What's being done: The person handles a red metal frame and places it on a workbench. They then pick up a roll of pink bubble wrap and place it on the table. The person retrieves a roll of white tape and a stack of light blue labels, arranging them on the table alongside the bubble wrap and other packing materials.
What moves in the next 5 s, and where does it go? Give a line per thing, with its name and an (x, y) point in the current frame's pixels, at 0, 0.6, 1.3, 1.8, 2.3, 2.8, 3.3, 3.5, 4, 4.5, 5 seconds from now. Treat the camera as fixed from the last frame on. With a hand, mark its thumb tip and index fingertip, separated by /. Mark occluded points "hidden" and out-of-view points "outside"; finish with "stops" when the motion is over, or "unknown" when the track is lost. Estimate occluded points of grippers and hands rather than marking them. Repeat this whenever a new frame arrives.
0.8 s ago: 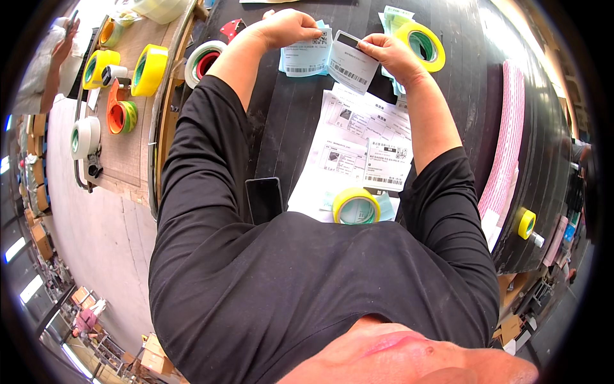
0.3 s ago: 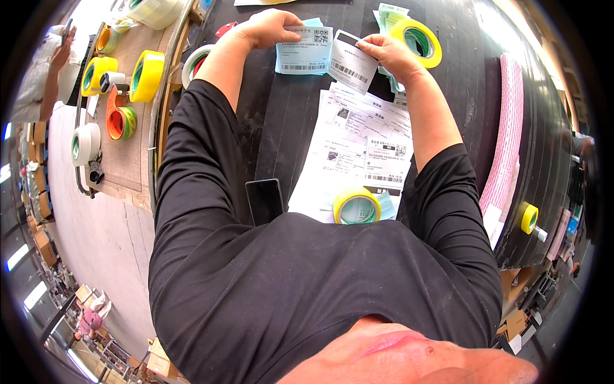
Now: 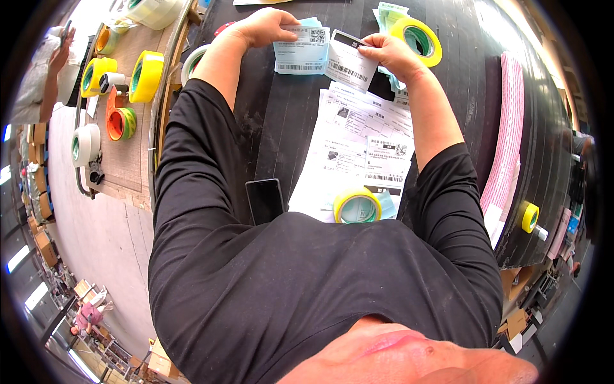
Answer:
white barcode label with black header: (351, 61) (355, 58) (286, 136) (280, 145) (286, 137) stops
stack of light blue labels: (301, 49) (298, 48) (300, 61) (300, 61) (296, 50) (302, 43) (312, 39) (312, 39) (304, 39) (315, 35) (306, 43)
black smartphone: (265, 202) (265, 202) (266, 204) (263, 187) (274, 174) stops
left hand: (293, 37)/(296, 26) (286, 38)/(290, 25) (276, 195)/(239, 160) (281, 200)/(246, 172) (295, 96)/(264, 64) (330, 78)/(294, 42) (308, 67)/(273, 44) (305, 69)/(269, 46) (299, 66)/(289, 32) (308, 67)/(277, 39) (324, 68)/(315, 28)
right hand: (357, 50)/(355, 48) (367, 49)/(367, 45) (297, 109)/(292, 100) (289, 116)/(287, 104) (310, 66)/(312, 27) (331, 35)/(334, 23) (330, 39)/(352, 16) (329, 42)/(352, 18) (308, 63)/(332, 16) (368, 27)/(355, 21) (334, 45)/(349, 17)

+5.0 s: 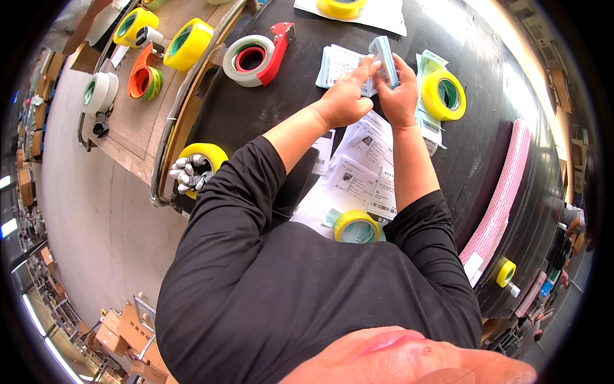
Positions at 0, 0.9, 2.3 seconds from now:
stack of light blue labels: (359, 67) (367, 79) (349, 83)
left hand: (362, 94)/(366, 56) (332, 82)/(317, 51) (353, 62)/(357, 55)
right hand: (375, 76)/(396, 55) (399, 90)/(410, 82) (404, 95)/(390, 76)

